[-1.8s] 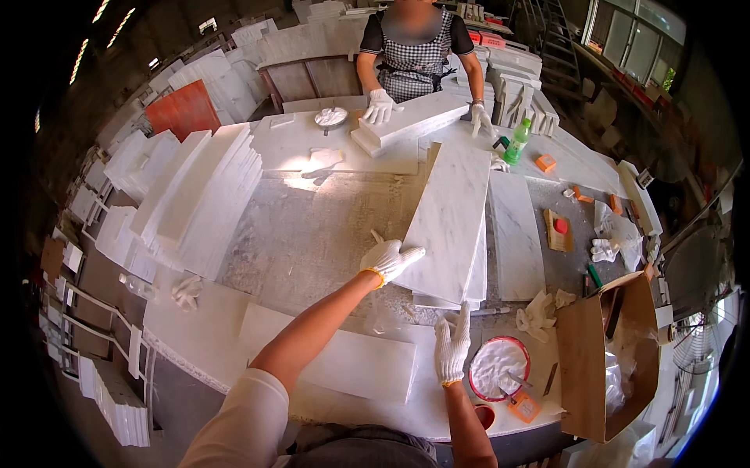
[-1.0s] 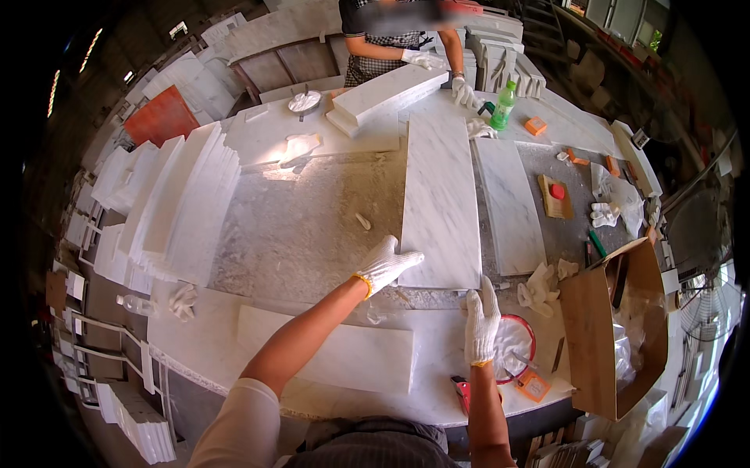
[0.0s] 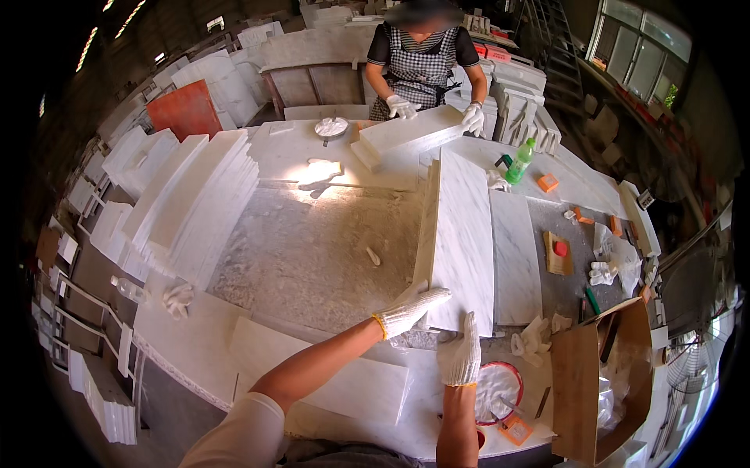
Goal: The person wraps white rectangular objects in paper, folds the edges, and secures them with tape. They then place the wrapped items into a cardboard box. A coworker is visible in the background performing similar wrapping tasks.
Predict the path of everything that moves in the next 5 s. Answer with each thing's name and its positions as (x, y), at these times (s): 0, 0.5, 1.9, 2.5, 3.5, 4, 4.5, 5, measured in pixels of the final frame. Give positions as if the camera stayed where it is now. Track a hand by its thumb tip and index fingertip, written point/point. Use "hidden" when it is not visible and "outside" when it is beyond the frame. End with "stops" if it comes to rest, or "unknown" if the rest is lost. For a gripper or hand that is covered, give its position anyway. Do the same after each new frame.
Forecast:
white marble slab: (464, 238) (456, 278) (316, 367) (325, 366) (318, 363) (319, 367) (314, 369) (314, 370)
left hand: (447, 293)/(446, 297) (396, 275)/(420, 267) (252, 373)/(254, 377) (243, 347)/(234, 334) (245, 349)/(238, 338) (245, 346)/(226, 319) (226, 358)/(222, 356) (372, 419)/(388, 399)
right hand: (471, 315)/(463, 310) (483, 373)/(495, 347) (407, 383)/(420, 389) (399, 391)/(425, 375) (376, 330)/(388, 323) (396, 409)/(388, 405) (394, 417)/(385, 412) (399, 434)/(397, 428)

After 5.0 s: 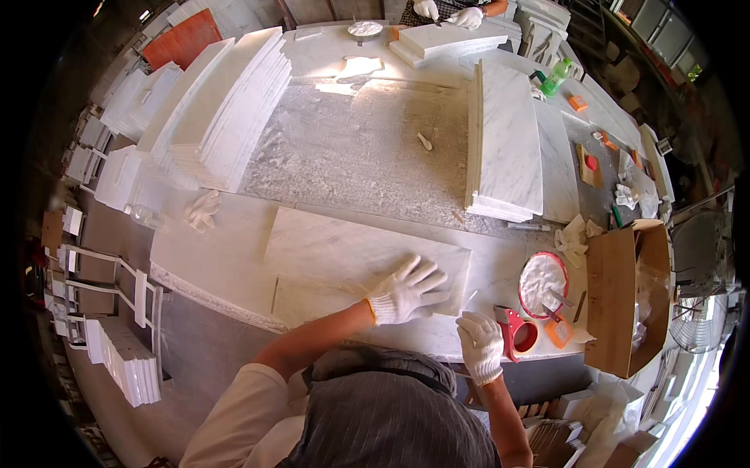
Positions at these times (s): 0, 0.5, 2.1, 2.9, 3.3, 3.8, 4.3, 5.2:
white marble slab: (558, 164) (558, 164) (558, 164) (548, 165) (553, 160) (556, 157) (604, 171) (339, 223)
left hand: (428, 315)/(445, 290) (420, 328)/(431, 311) (436, 313)/(443, 298) (438, 313)/(447, 298) (440, 314)/(448, 297) (444, 311)/(452, 294) (455, 307)/(460, 290) (448, 335)/(469, 309)
right hand: (460, 328)/(461, 319) (450, 299)/(452, 282) (531, 194)/(545, 178) (561, 187)/(576, 187) (563, 179)/(566, 179) (565, 167)/(558, 162) (638, 205)/(629, 188) (413, 250)/(417, 239)

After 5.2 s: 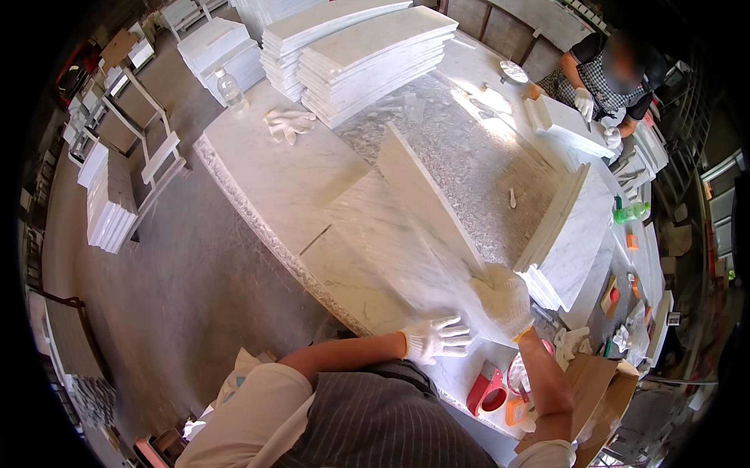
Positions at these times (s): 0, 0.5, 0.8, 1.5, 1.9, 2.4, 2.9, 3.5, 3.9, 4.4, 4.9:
white marble slab: (431, 222) (410, 238) (404, 259) (411, 260) (409, 259) (415, 263) (415, 259) (415, 256) (415, 262) (433, 273) (433, 273)
left hand: (434, 363)/(466, 352) (434, 366)/(458, 352) (432, 359)/(448, 343) (426, 361)/(436, 348) (400, 349)/(407, 341) (331, 198)/(327, 187) (338, 195)/(335, 189) (341, 198)/(335, 195) (343, 203)/(335, 200) (414, 266)/(435, 253) (433, 264)/(453, 261)
right hand: (474, 281)/(479, 274) (446, 291)/(445, 271) (408, 307)/(403, 282) (412, 304)/(410, 276) (412, 304)/(423, 274) (458, 329)/(480, 325) (452, 328)/(478, 324) (449, 327)/(476, 328) (453, 329)/(473, 331) (362, 387)/(370, 387) (334, 382)/(332, 380)

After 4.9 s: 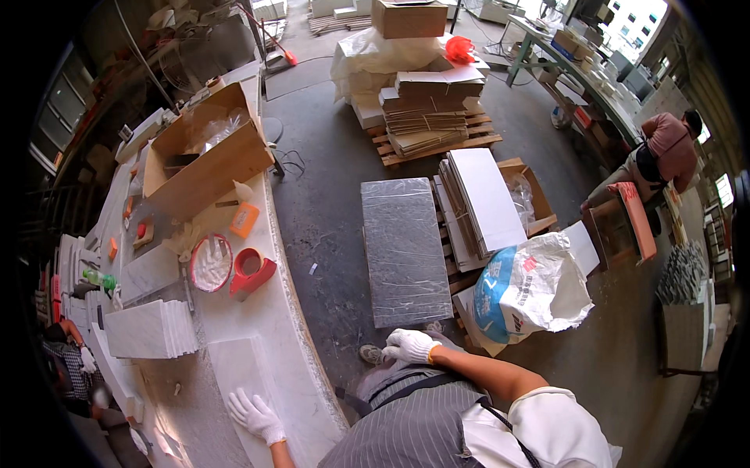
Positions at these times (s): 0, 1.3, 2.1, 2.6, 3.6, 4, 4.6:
white and blue woven sack: (530, 289) (547, 282) (531, 284) stops
bundle of flattened white cardboard boxes: (482, 201) (482, 201) (482, 201) (476, 203) (489, 191) (499, 162) (404, 240)
white folding cardboard box: (487, 199) (487, 199) (487, 199) (475, 203) (488, 198) (496, 171) (384, 260)
left hand: (253, 399)/(237, 392) (430, 352)/(421, 343) (458, 330)/(451, 331) (480, 269)/(466, 263) (497, 233)/(477, 236) (502, 230)/(481, 224) (415, 326)/(381, 330)
right hand: (384, 353)/(390, 348) (524, 274)/(524, 276) (507, 227)/(516, 226) (506, 232)/(521, 232) (519, 226)/(514, 240) (527, 223)/(517, 227) (444, 299)/(458, 274)

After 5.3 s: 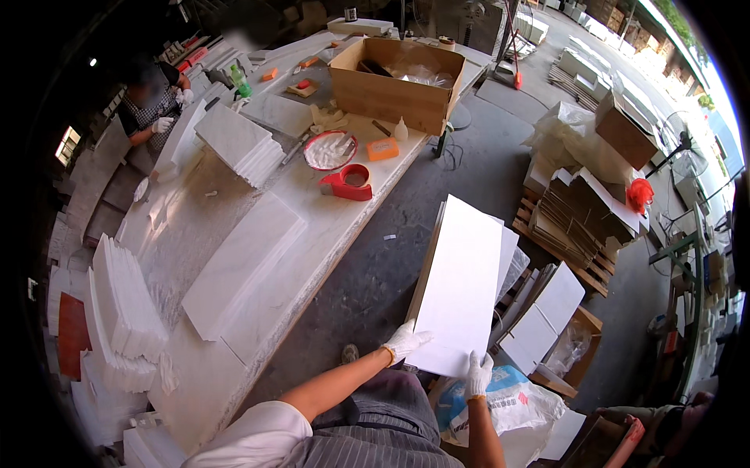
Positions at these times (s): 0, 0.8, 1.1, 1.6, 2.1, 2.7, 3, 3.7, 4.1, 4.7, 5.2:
white folding cardboard box: (459, 287) (293, 287) (216, 291) (237, 292) (240, 289) (222, 255) (215, 252) (213, 260) (216, 271) (227, 262) (214, 270)
left hand: (433, 333)/(424, 324) (196, 364)/(195, 348) (165, 356)/(162, 340) (231, 339)/(217, 331) (233, 332)/(229, 332) (211, 276)/(185, 254) (203, 261)/(181, 245) (182, 281)/(164, 269) (192, 295)/(178, 297) (192, 295)/(177, 297) (175, 312)/(151, 304)
right hand: (476, 353)/(485, 353) (381, 320)/(386, 279) (295, 288)/(269, 258) (292, 282)/(276, 266) (287, 272)/(292, 254) (231, 211)/(247, 206) (220, 235)/(199, 214) (220, 249)/(202, 233) (225, 255)/(210, 242) (254, 206)/(232, 182) (251, 209)/(249, 189)

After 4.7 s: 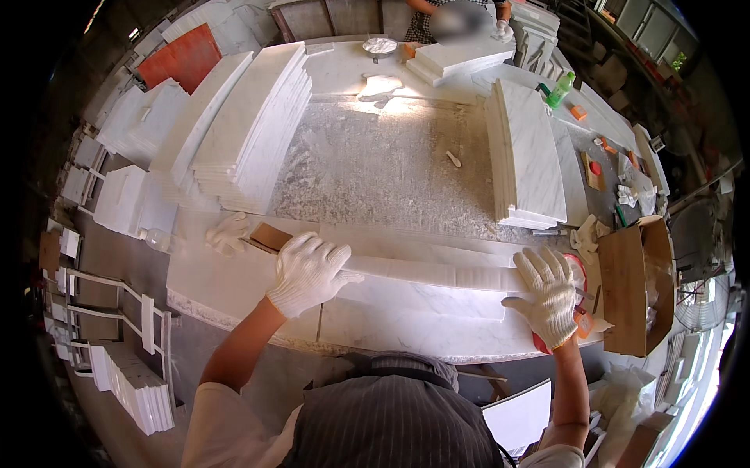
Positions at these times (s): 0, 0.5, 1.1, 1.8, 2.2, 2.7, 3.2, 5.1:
white folding cardboard box: (416, 275) (394, 269) (406, 283) (412, 251) (415, 243) (406, 250) (410, 262) (400, 271)
left hand: (356, 278)/(336, 260) (318, 274)/(301, 246) (305, 284)/(290, 254) (341, 247)/(347, 216) (351, 249)/(360, 240) (364, 266)/(362, 244) (376, 263)/(372, 248) (324, 268)/(320, 239)
right hand: (506, 300)/(519, 258) (503, 302)/(520, 282) (502, 309)/(516, 285) (517, 265)/(527, 251) (516, 273)/(518, 267) (452, 283)/(460, 242) (438, 276)/(448, 260) (442, 296)/(447, 261)

